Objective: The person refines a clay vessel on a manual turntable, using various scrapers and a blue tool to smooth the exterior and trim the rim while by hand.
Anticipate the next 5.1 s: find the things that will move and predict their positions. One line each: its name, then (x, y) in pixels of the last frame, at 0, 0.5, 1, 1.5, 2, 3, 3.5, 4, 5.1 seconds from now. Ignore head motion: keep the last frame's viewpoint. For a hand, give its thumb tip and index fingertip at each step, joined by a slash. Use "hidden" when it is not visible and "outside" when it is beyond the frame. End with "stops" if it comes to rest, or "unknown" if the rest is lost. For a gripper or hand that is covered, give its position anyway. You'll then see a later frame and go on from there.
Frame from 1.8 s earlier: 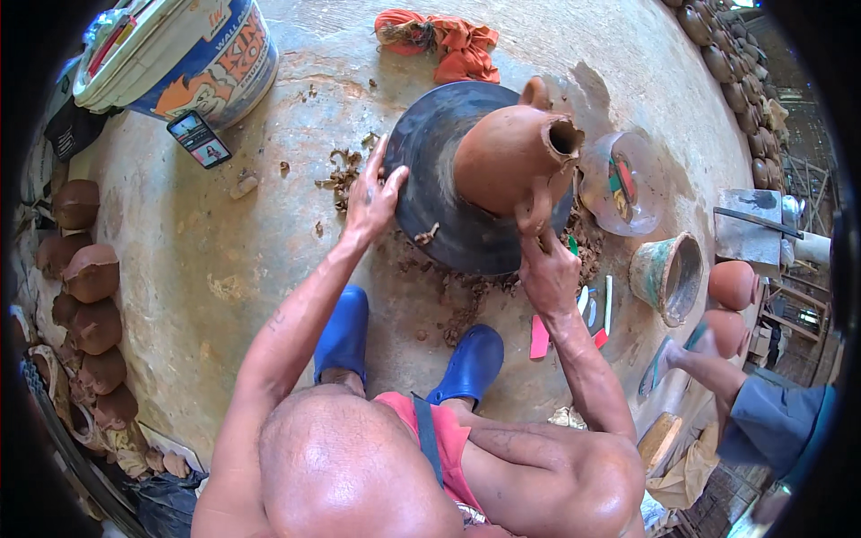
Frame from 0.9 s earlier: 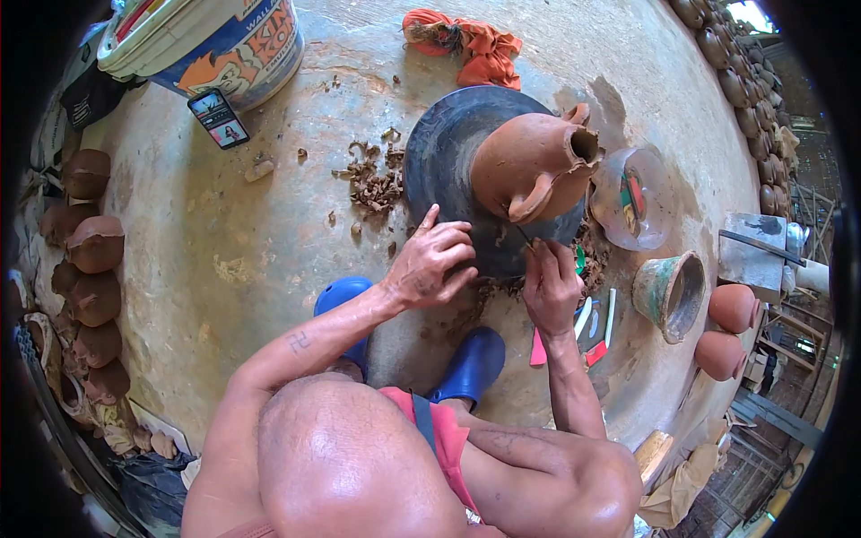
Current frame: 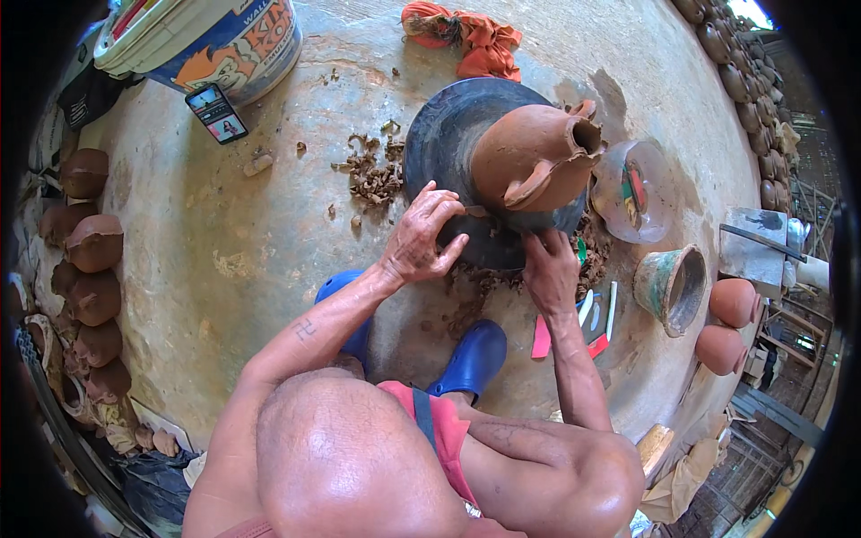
dark rectangular scraper: (518, 222) (502, 213) (512, 217) (512, 216) (512, 214) (516, 221) (518, 225) hidden (550, 253)
yellow utility knife: hidden hidden hidden hidden hidden (565, 236) (552, 239) (539, 241) hidden
left hand: (464, 240)/(465, 212) (470, 246)/(458, 234) (477, 245)/(470, 198) (461, 205)/(468, 148) (474, 273)/(477, 249) (455, 118)/(471, 100) (451, 263)/(455, 251) (447, 176)/(447, 145) (492, 295)/(508, 276)
right hand: (533, 245)/(528, 232) (516, 239)/(520, 224) (525, 246)/(520, 229) (559, 245)/(548, 229) (532, 241)/(532, 228) (560, 250)/(552, 231) (538, 252)/(540, 239) (531, 251)/(524, 228) (560, 264)/(560, 251)

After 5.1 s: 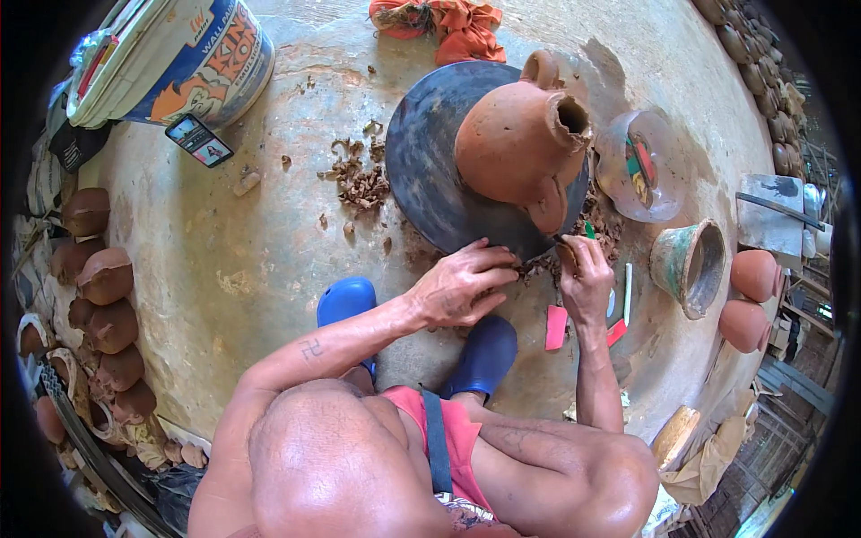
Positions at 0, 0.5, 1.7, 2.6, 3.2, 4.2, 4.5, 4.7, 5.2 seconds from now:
two-handled clay vessel: (521, 143) (520, 146) (500, 159) (499, 162) (501, 159) stops
dark rectangular scraper: (554, 239) (599, 234) (559, 134) (557, 161) (559, 163) (562, 152) (561, 149) (561, 150) (560, 158)
yellow utility knife: hidden (607, 262) (634, 159) (637, 174) (638, 184) (636, 183) (634, 183) (633, 183) (631, 192)
left hand: (495, 291)/(509, 269) (494, 297)/(501, 278) (411, 113)/(396, 87) (405, 129)/(388, 105) (401, 187)/(380, 164) (399, 207)/(398, 204) (429, 239)/(419, 241) (393, 189)/(392, 196) (414, 218)/(412, 225)
right hand: (566, 250)/(565, 237) (606, 263)/(608, 251) (602, 123)/(607, 116) (601, 140)/(607, 129) (602, 147)/(605, 138) (605, 142)/(605, 134) (602, 142)/(606, 136) (598, 143)/(605, 135) (597, 150)/(605, 141)

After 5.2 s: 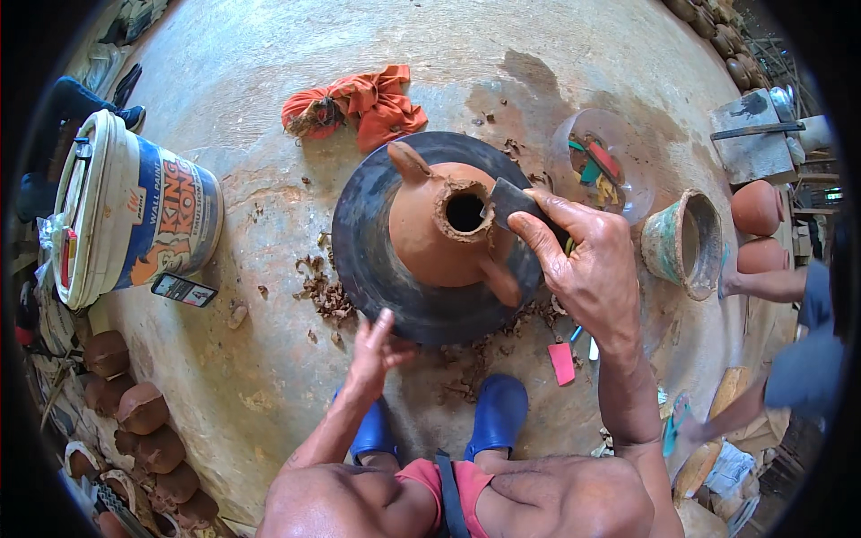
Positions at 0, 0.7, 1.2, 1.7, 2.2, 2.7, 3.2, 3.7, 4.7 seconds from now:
dark rectangular scraper: (511, 202) (516, 193) (514, 197) (513, 201) (658, 180) (628, 381) stops
yellow utility knife: (569, 245) (572, 248) (566, 255) (566, 259) (652, 273) hidden hidden hidden (583, 418)
left hand: (389, 313)/(394, 314) (350, 281)/(358, 282) (392, 317)/(395, 316) (407, 325)/(408, 324) (376, 299)/(374, 295) (379, 304)/(375, 299) (369, 292)/(369, 290) (353, 246)/(354, 242) (329, 279)/(311, 261)
right hand: (516, 219)/(528, 195) (521, 214)/(536, 190) (514, 224)/(532, 192) (512, 228)/(528, 198) (648, 208)/(638, 190) (562, 282)/(588, 255) (550, 223)/(561, 215) (592, 328)/(612, 312) (601, 353)/(604, 348)

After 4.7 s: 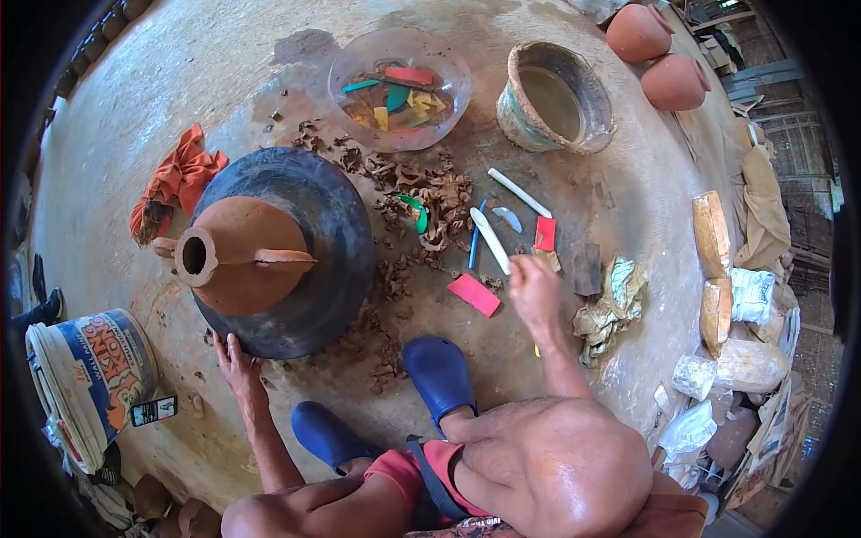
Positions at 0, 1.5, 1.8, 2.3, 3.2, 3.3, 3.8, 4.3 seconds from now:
round black turntable: (281, 253) (281, 253) (281, 253) (281, 253) (270, 256) (269, 256) (268, 257) (257, 262)
blue trimming tool: (476, 235) (193, 49) (99, 140) (198, 228) (210, 225) (210, 223) (205, 221) (193, 222)
left hand: (230, 340)/(216, 331) (225, 290)/(217, 277) (227, 299)/(219, 288) (225, 316)/(180, 302) (269, 286)/(194, 244) (267, 288)/(196, 241) (257, 302)/(201, 227) (189, 341)/(215, 216)
right hand: (514, 264)/(517, 256) (145, 84)/(160, 50) (69, 194)/(69, 168) (171, 232)/(184, 222) (190, 226)/(192, 218) (191, 223)/(192, 216) (181, 221)/(190, 215) (173, 224)/(173, 214)

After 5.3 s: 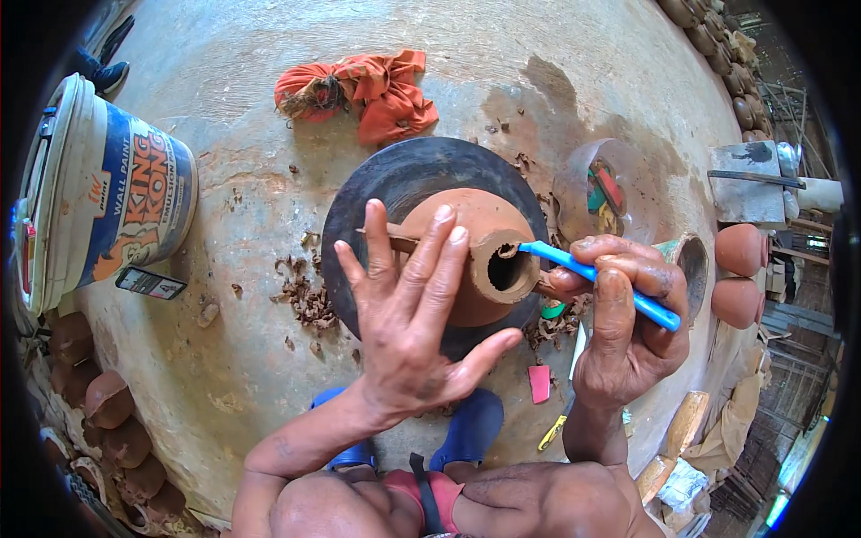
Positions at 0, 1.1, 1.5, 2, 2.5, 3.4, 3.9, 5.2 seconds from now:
blue trimming tool: (599, 280) (597, 271) (597, 270) (594, 267) (605, 261) (599, 281) (591, 270) (582, 263)
left hand: (508, 328)/(458, 228) (515, 328)/(512, 219) (486, 342)/(526, 211) (482, 346)/(546, 211) (507, 294)/(535, 224) (338, 243)/(336, 229) (355, 190)/(351, 180) (369, 219)/(343, 165)
right hand: (602, 274)/(600, 260) (599, 258)/(598, 247) (596, 258)/(596, 245) (605, 258)/(590, 244) (641, 262)/(609, 236) (603, 269)/(607, 258) (596, 262)/(593, 249) (580, 254)/(571, 240)

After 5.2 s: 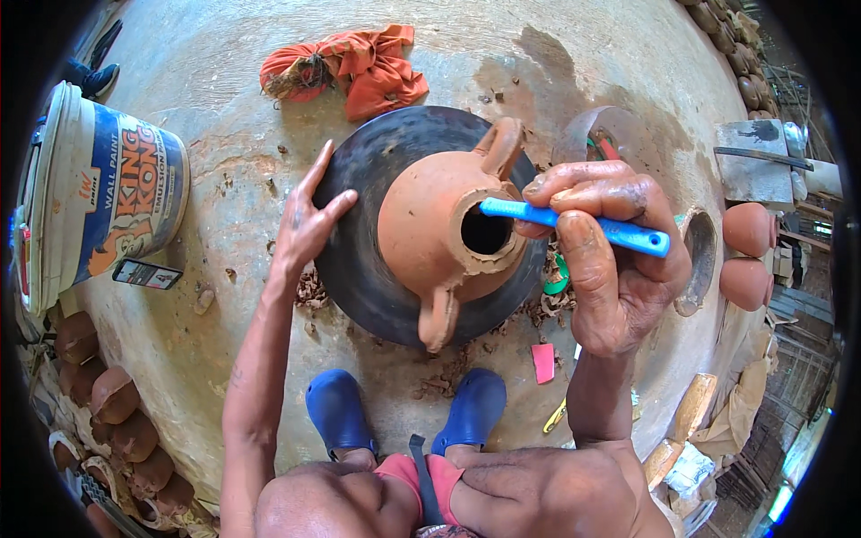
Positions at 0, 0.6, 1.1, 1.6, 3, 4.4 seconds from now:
two-handled clay vessel: (452, 225) (455, 228) (450, 226) (455, 227) (473, 240) (470, 238)
round black turntable: (430, 227) (434, 228) (430, 227) (431, 227) (454, 254) (425, 240)
blue trimming tool: (574, 223) (579, 221) (578, 211) (576, 210) (649, 254) (597, 225)
left hand: (356, 195)/(329, 142) (294, 230)/(280, 201) (328, 200)/(305, 166) (382, 121)/(377, 86) (456, 297)/(429, 128) (474, 280)/(480, 172)
right hand: (571, 213)/(560, 197) (575, 212)/(563, 196) (575, 203)/(560, 189) (572, 203)/(558, 186) (660, 244)/(651, 243) (596, 212)/(595, 196)

